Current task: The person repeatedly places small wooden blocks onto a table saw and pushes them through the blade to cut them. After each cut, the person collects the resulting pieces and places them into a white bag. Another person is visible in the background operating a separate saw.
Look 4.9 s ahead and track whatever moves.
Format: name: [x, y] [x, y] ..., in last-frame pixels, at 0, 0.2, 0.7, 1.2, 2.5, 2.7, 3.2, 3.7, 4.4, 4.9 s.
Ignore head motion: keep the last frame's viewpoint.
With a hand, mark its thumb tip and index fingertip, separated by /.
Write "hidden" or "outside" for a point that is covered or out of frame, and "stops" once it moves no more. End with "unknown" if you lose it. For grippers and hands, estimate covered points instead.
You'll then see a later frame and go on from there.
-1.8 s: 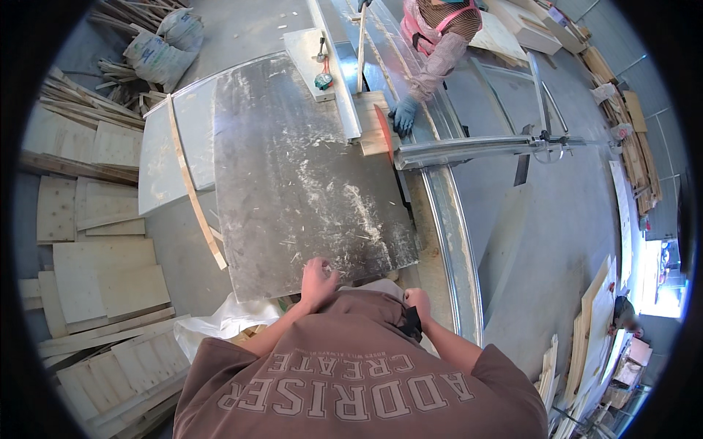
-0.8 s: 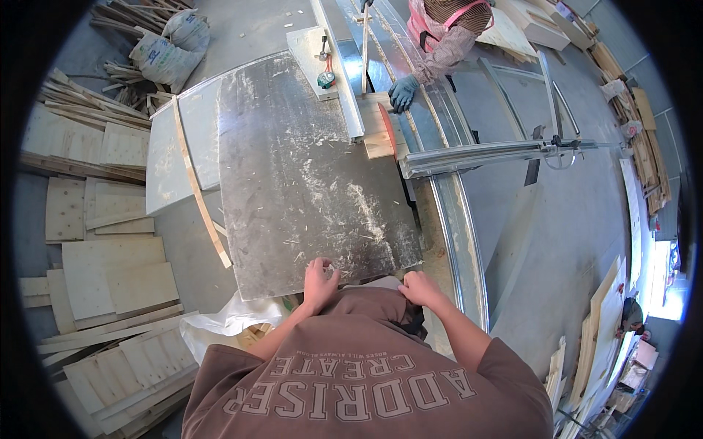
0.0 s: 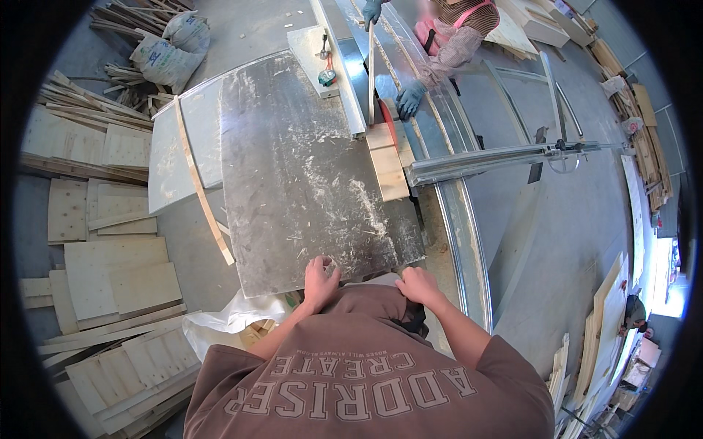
small stack of square plywood blocks: [392, 184] [392, 184] [392, 184] [400, 213] hidden hidden hidden hidden hidden hidden
small stack of square plywood blocks: [384, 156] [384, 156] [384, 156] [408, 165] hidden hidden hidden hidden hidden hidden
left hand: [337, 270]/[329, 262] [338, 271]/[330, 262] [369, 249]/[362, 237] [388, 199]/[376, 177] [264, 355]/[252, 356] [265, 354]/[253, 355] [263, 360]/[249, 357] [263, 358]/[249, 355] [260, 360]/[247, 356] [241, 364]/[229, 356]
right hand: [398, 283]/[408, 281] [394, 265]/[405, 260] [388, 243]/[421, 221] [389, 229]/[411, 203] [404, 307]/[407, 311] [392, 313]/[389, 315] [380, 334]/[381, 331] [372, 330]/[371, 327] [367, 327]/[368, 323] [388, 337]/[381, 319]

